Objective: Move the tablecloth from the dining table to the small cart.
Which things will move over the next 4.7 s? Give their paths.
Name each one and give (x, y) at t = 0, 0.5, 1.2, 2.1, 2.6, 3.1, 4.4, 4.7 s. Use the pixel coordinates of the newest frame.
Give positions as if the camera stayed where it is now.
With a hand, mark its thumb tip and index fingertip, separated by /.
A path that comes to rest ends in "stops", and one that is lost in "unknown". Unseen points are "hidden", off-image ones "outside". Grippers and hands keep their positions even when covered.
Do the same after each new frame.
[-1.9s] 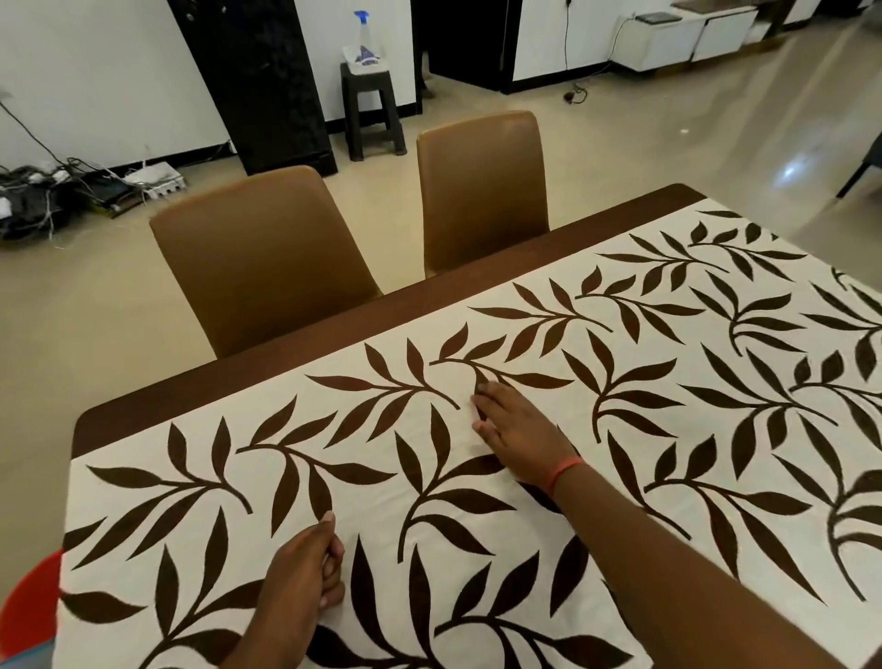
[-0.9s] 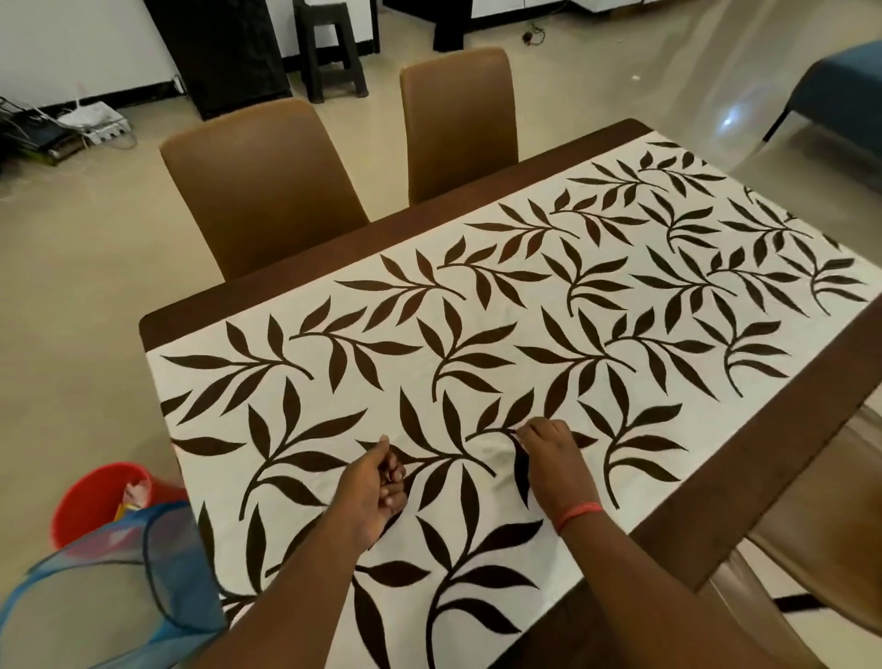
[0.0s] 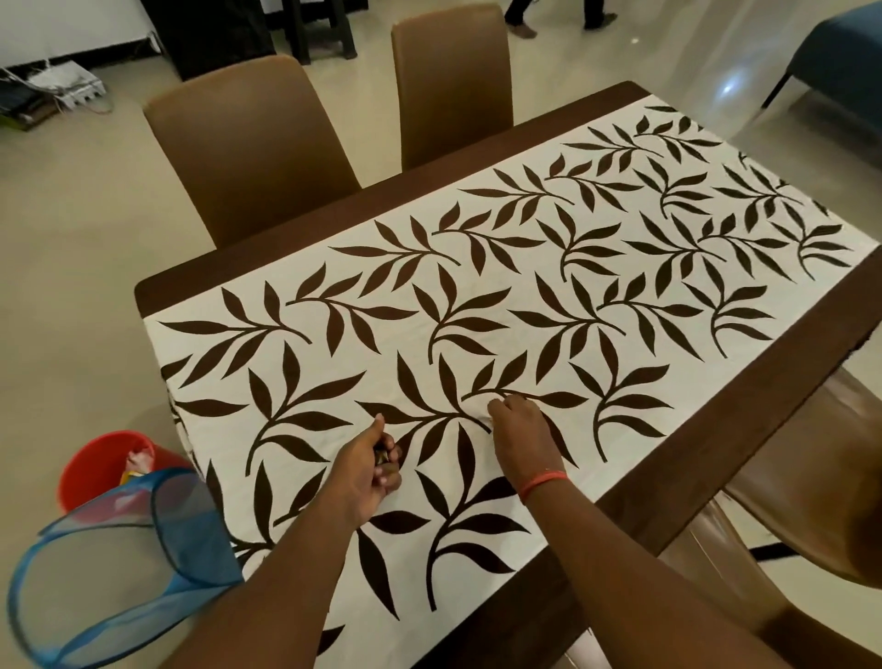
left hand: (382, 419)/(390, 448) (374, 417)/(407, 442) (377, 417)/(415, 431) (360, 427)/(393, 443) (356, 455)/(363, 494) (352, 634)/(344, 649) unknown
right hand: (506, 422)/(496, 417) (497, 420)/(487, 418) (386, 443)/(376, 438) (402, 438)/(395, 436) (430, 483)/(435, 476) (490, 605)/(486, 524) unknown

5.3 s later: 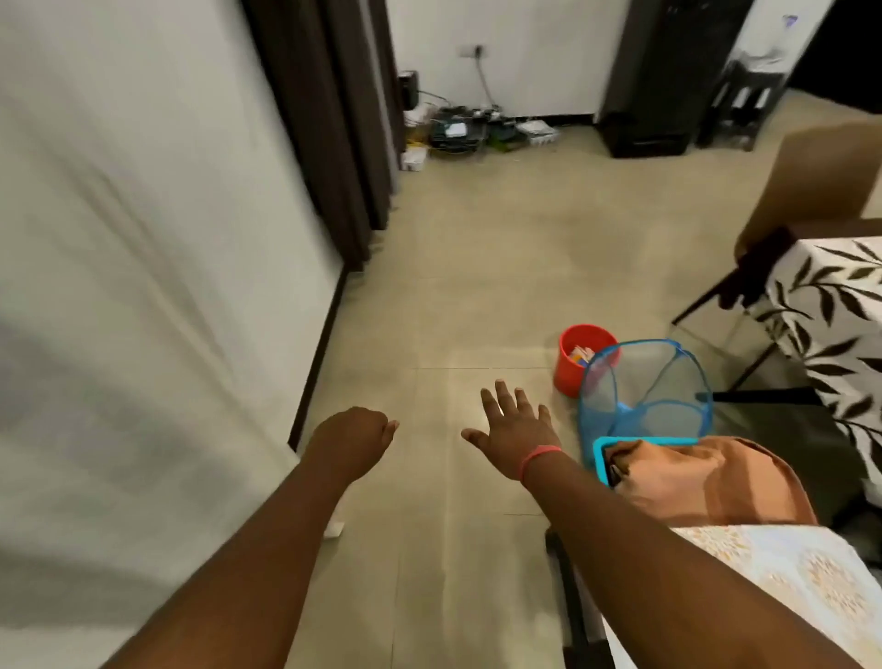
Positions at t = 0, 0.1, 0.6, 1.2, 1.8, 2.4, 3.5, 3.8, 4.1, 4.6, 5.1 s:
left hand: (395, 419)/(373, 443) (427, 386)/(404, 405) (529, 280)/(506, 286) (598, 246)/(586, 237) (609, 312)/(601, 314) (614, 329)/(606, 338) (670, 252)/(673, 256) (764, 182)/(785, 182) (833, 117)/outside (855, 112)/outside (832, 111)/outside
right hand: (465, 427)/(486, 387) (494, 402)/(518, 369) (572, 308)/(603, 293) (622, 265)/(638, 271) (625, 321)/(621, 327) (619, 337)/(614, 343) (675, 260)/(674, 277) (770, 201)/(800, 223) (848, 148)/outside outside (874, 130)/outside

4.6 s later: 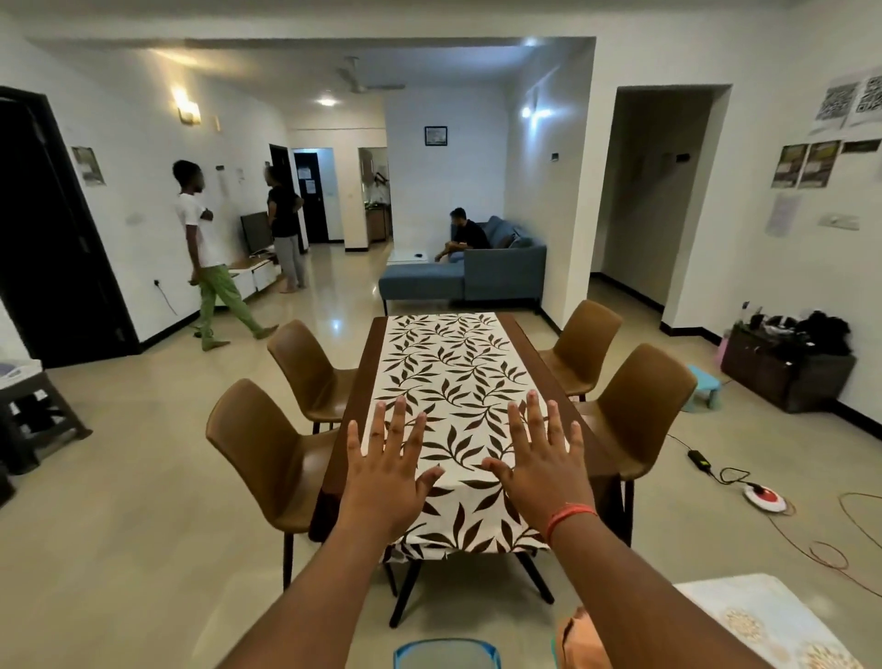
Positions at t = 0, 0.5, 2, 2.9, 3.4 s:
left hand: (438, 464)/(417, 410) (400, 470)/(381, 416) (275, 446)/(281, 424) (337, 443)/(362, 423) (393, 365)/(401, 370)
right hand: (488, 452)/(518, 400) (456, 461)/(485, 411) (334, 476)/(361, 461) (374, 432)/(368, 428) (406, 368)/(417, 377)

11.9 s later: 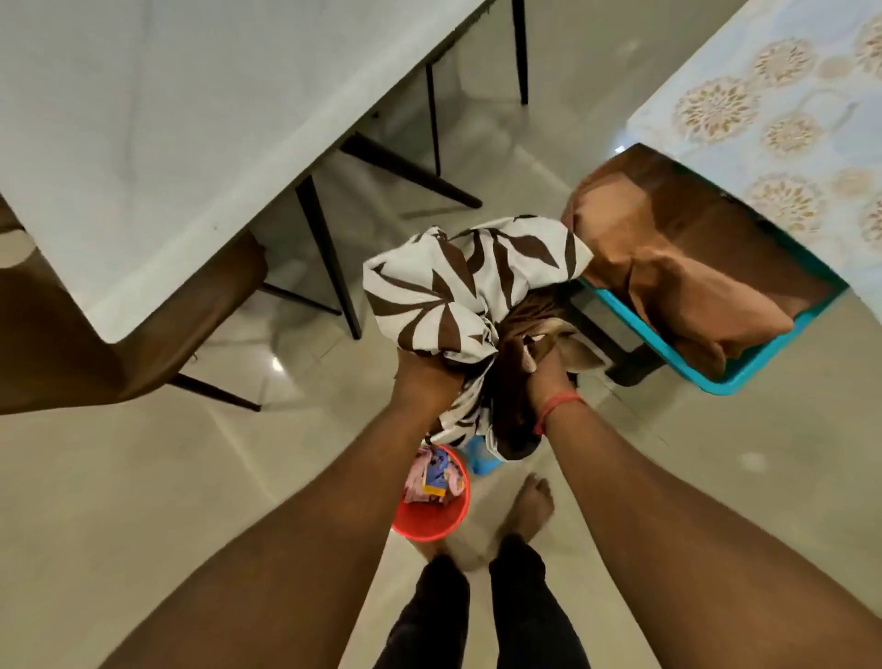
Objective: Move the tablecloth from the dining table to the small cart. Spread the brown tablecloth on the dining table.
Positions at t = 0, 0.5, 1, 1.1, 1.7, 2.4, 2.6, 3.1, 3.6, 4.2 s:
leaf-patterned tablecloth with brown border: (480, 314) (486, 357) (500, 351) (498, 351) (493, 383) (486, 388) (488, 375) (495, 390) stops
left hand: (465, 347)/(445, 326) (466, 404)/(453, 392) (484, 401)/(464, 376) (485, 403)/(471, 380) (463, 404)/(456, 390) (462, 408)/(459, 385) (461, 415)/(453, 383) (507, 353)/(492, 289) outside (765, 282)/(710, 198)

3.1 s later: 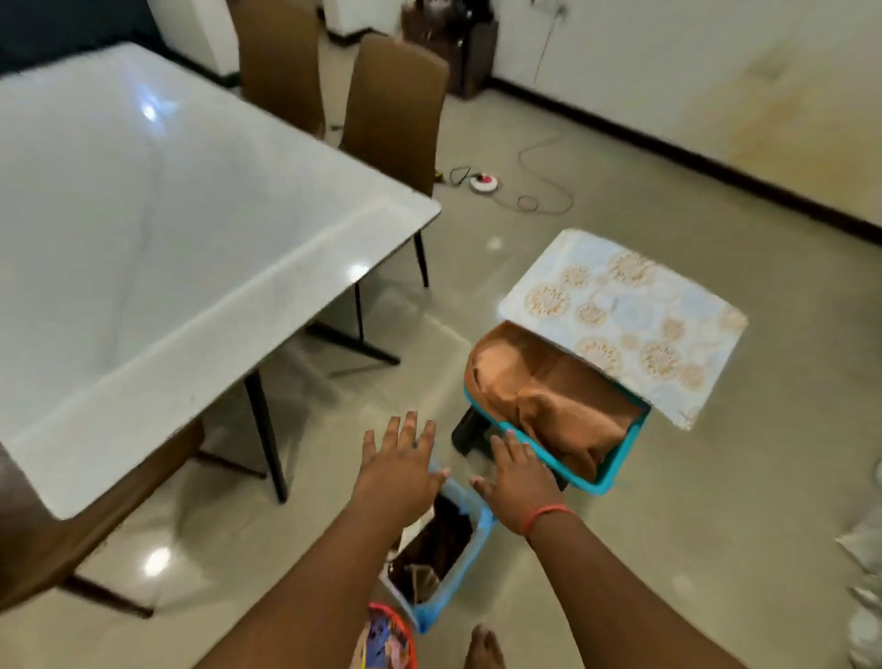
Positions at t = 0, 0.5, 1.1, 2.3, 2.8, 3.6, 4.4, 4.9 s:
orange-brown tablecloth: (549, 400) (549, 400) (549, 400) (558, 379) (559, 381) (380, 448) outside outside
left hand: (446, 463)/(429, 413) (523, 288)/(492, 189) (596, 392)/(556, 345) (516, 371)/(485, 336) (533, 389)/(505, 327) (234, 429)/(202, 414) outside outside
right hand: (473, 472)/(495, 431) (602, 299)/(657, 235) (643, 417)/(635, 370) (594, 378)/(582, 369) (615, 349)/(615, 341) (469, 332)/(481, 331) outside (43, 22)/(56, 10)

